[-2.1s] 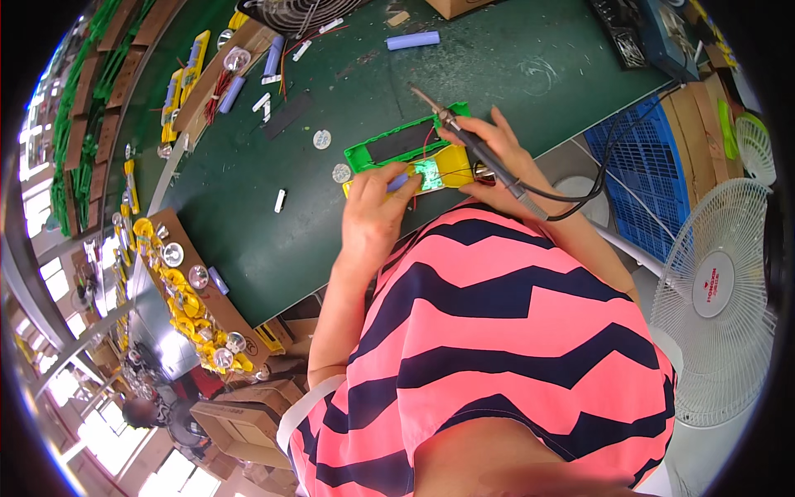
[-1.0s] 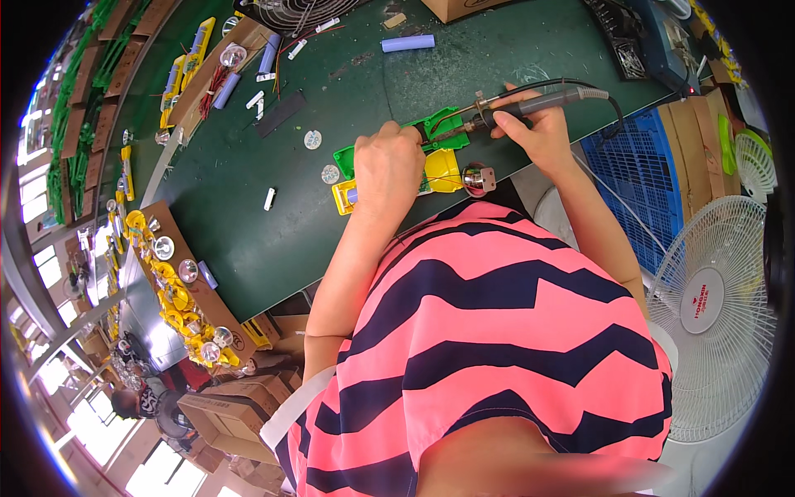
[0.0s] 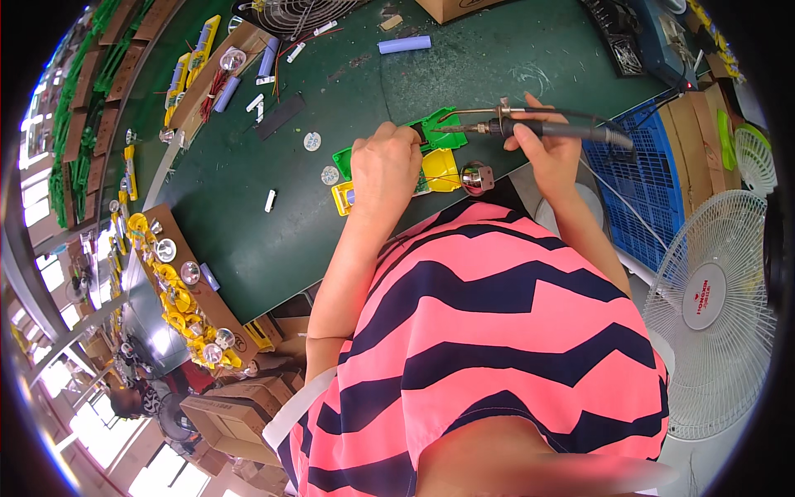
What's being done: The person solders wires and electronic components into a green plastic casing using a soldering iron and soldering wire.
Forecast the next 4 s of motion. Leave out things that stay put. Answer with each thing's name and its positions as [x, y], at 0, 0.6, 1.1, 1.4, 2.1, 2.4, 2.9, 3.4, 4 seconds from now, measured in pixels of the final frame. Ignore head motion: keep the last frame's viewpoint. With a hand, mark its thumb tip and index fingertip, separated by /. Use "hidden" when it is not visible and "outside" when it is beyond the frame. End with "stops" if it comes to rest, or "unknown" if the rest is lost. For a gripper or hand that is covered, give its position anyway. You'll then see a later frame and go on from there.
soldering iron: [524, 128] [515, 117] [486, 152] [471, 160] [473, 134] [510, 182] [507, 174] [517, 171] [519, 176]
green plastic casing: [424, 135] [425, 134] [424, 135] [423, 134] [398, 126] stops
yellow casing with circuit board and battery: [416, 181] [416, 181] [416, 181] [418, 180] [401, 163] stops
left hand: [414, 145]/[414, 146] [414, 144]/[413, 145] [414, 144]/[413, 145] [413, 145]/[414, 143] [421, 172]/[418, 167] [411, 172]/[407, 170] [412, 172]/[407, 172] [412, 171]/[407, 171] [406, 175]/[401, 167]
right hand: [515, 130]/[514, 115] [507, 120]/[506, 110] [463, 183]/[467, 142] [455, 198]/[449, 138] [458, 169]/[447, 124] [487, 186]/[494, 167] [494, 176]/[497, 161] [506, 172]/[505, 153] [509, 177]/[510, 158]

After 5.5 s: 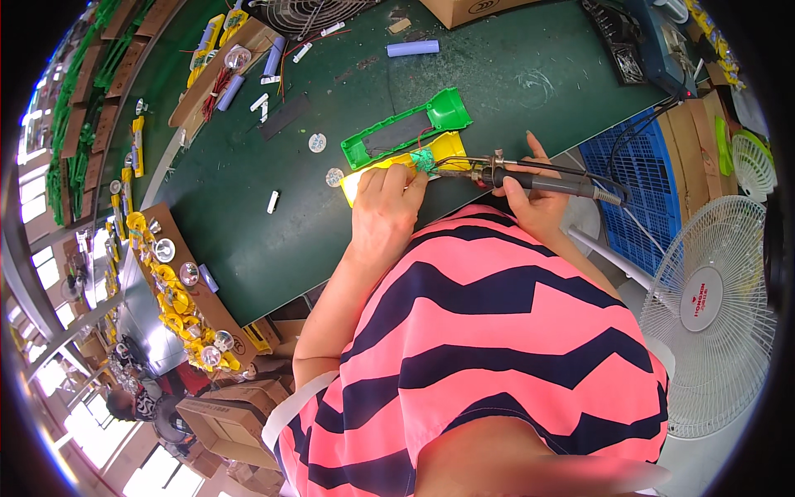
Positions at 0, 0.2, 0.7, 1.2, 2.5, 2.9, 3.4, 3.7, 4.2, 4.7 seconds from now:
soldering iron: [515, 179] [516, 177] [543, 162] [554, 158] [583, 134] [598, 115] [588, 122] [588, 122] outside outside
green plastic casing: [404, 129] [404, 129] [404, 129] [412, 122] [402, 153] hidden outside outside outside hidden
yellow casing with circuit board and battery: [406, 166] [406, 166] [408, 167] [419, 163] [412, 176] outside outside outside hidden hidden
yellow casing with circuit board and battery: hidden hidden hidden hidden hidden hidden outside outside outside [381, 176]
left hand: [419, 190]/[423, 178] [417, 189]/[422, 178] [415, 189]/[423, 178] [415, 154]/[421, 144] [389, 197]/[364, 175] outside outside outside outside [403, 197]/[387, 153]
right hand: [503, 182]/[506, 168] [505, 179]/[506, 166] [531, 161]/[534, 147] [542, 157]/[544, 143] [573, 132]/[579, 118] [586, 110]/[593, 97] [579, 123]/[588, 109] [577, 120]/[585, 108] outside outside

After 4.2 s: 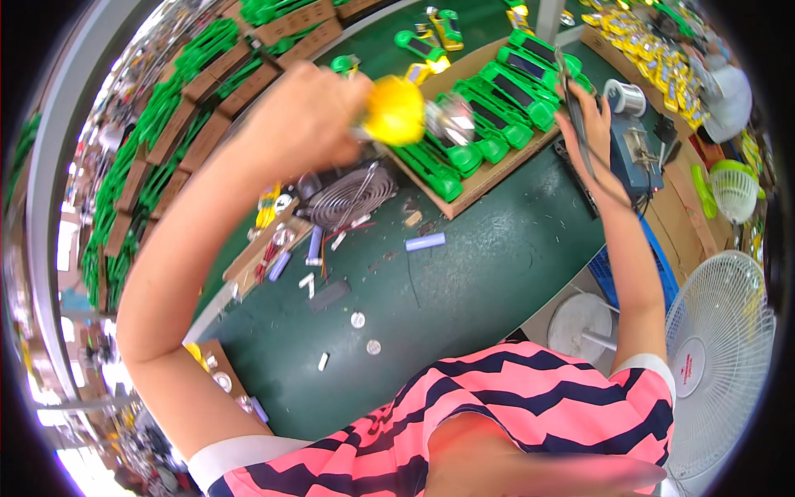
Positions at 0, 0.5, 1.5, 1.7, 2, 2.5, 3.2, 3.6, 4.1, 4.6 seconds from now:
soldering iron: [575, 114] [546, 95] [501, 293] [490, 313] [479, 301] [471, 299] [504, 308] [501, 299] [496, 295] [477, 302]
yellow casing with circuit board and battery: [388, 109] [410, 343] [413, 362] stops
green plastic casing: hidden [510, 82] [439, 315] [431, 333] [432, 327] [431, 326] [434, 330] [437, 327] [438, 331] [419, 331]
left hand: [340, 139]/[356, 102] [427, 355]/[413, 324] [407, 330]/[405, 324] [391, 327]/[390, 326] [402, 328]/[405, 325] [402, 328]/[404, 325] [400, 327]/[402, 326] [398, 328]/[400, 326] [432, 343]/[434, 340] [432, 325]/[433, 323]
right hand: [560, 114]/[570, 87] [532, 88]/[520, 60] [492, 304]/[494, 279] [483, 320]/[478, 305] [473, 303]/[470, 297] [462, 304]/[458, 298] [492, 319]/[496, 299] [490, 324]/[484, 297] [489, 322]/[483, 296] [471, 320]/[465, 293]

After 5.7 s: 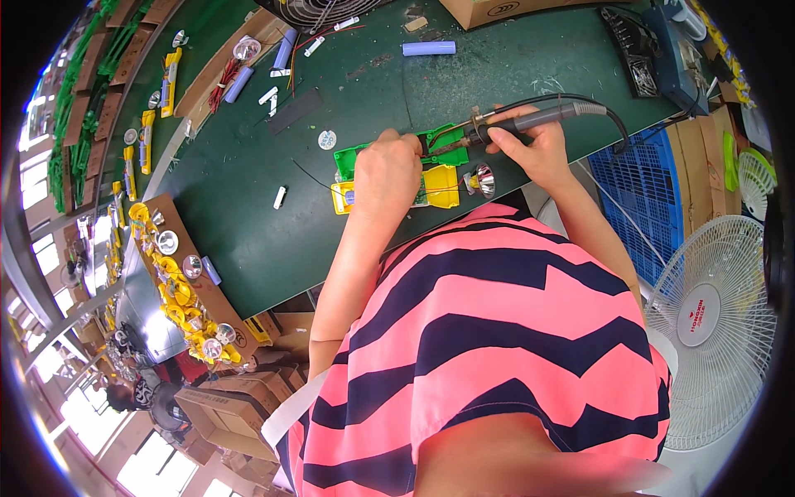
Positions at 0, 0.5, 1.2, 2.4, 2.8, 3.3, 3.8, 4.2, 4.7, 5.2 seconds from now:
soldering iron: [507, 127] [470, 167] [474, 136] [513, 176] [527, 172] [530, 173] [520, 179] [529, 178] [519, 175] [540, 163]
yellow casing with circuit board and battery: [397, 191] [397, 191] [418, 165] [412, 162] stops
green plastic casing: hidden [416, 150] [404, 126] stops
right hand: [493, 136]/[493, 124] [453, 217]/[458, 148] [465, 177]/[453, 123] [503, 177]/[506, 163] [518, 176]/[521, 158] [520, 177]/[522, 160] [512, 181]/[512, 166] [517, 178]/[518, 164] [507, 176]/[510, 165] [527, 162]/[532, 144]

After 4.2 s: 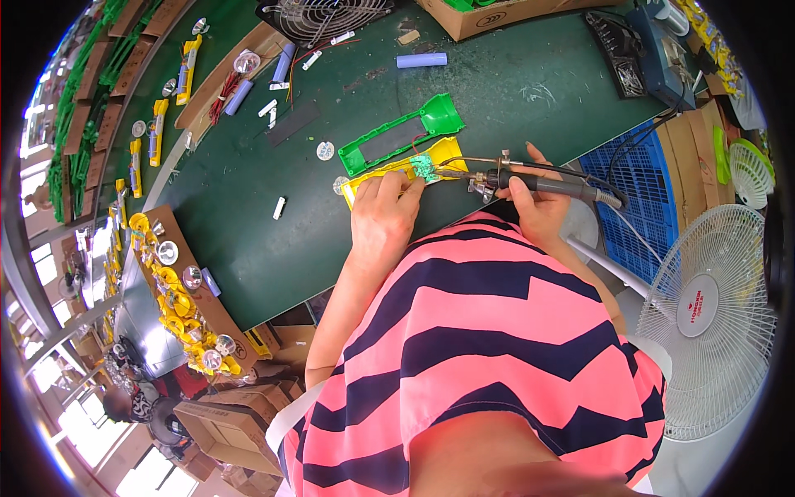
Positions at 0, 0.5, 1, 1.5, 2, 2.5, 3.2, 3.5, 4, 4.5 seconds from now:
soldering iron: [522, 181] [512, 180] [532, 167] [564, 150] [590, 125] [589, 135] [595, 101] outside outside [495, 167]
yellow casing with circuit board and battery: [406, 171] [407, 170] [407, 171] [406, 173] [415, 170] outside outside outside outside hidden
green plastic casing: [400, 134] [400, 134] [400, 134] [403, 132] [398, 156] outside outside outside outside hidden
yellow casing with circuit board and battery: hidden hidden hidden hidden hidden outside outside outside [384, 197] [392, 204]
green plastic casing: hidden hidden hidden hidden hidden hidden hidden hidden outside [432, 158]
left hand: [410, 197]/[421, 182] [410, 198]/[421, 183] [412, 195]/[422, 182] [354, 157]/[358, 134] [385, 198]/[359, 191] outside outside outside [448, 230]/[451, 189] [360, 173]/[363, 161]
right hand: [510, 182]/[511, 169] [501, 181]/[503, 170] [519, 167]/[523, 149] [555, 151]/[562, 132] [578, 121]/[582, 108] [577, 131]/[587, 119] [582, 97]/[590, 81] outside outside [496, 177]/[486, 153]

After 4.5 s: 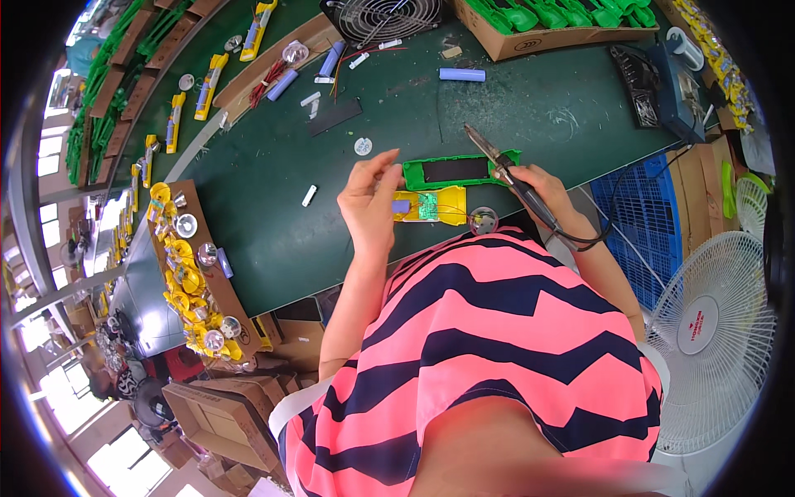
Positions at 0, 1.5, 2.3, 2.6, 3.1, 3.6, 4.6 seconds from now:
soldering iron: [517, 184] [525, 164] [530, 169] [527, 166] [540, 168] [569, 163] [548, 134]
bundle of red wires: [267, 81] [267, 81] [267, 81] [267, 81] [267, 81] [263, 63] [321, 94]
left hand: [395, 173]/[399, 163] [411, 179]/[412, 178] [409, 177]/[410, 177] [412, 181]/[412, 179] [253, 107]/[251, 102] [273, 75]/[265, 70] [336, 106]/[330, 105]
right hand: [516, 193]/[510, 169] [512, 172]/[510, 158] [510, 194]/[519, 155] [513, 190]/[515, 157] [515, 195]/[519, 158] [552, 161]/[557, 141] [509, 144]/[532, 114]

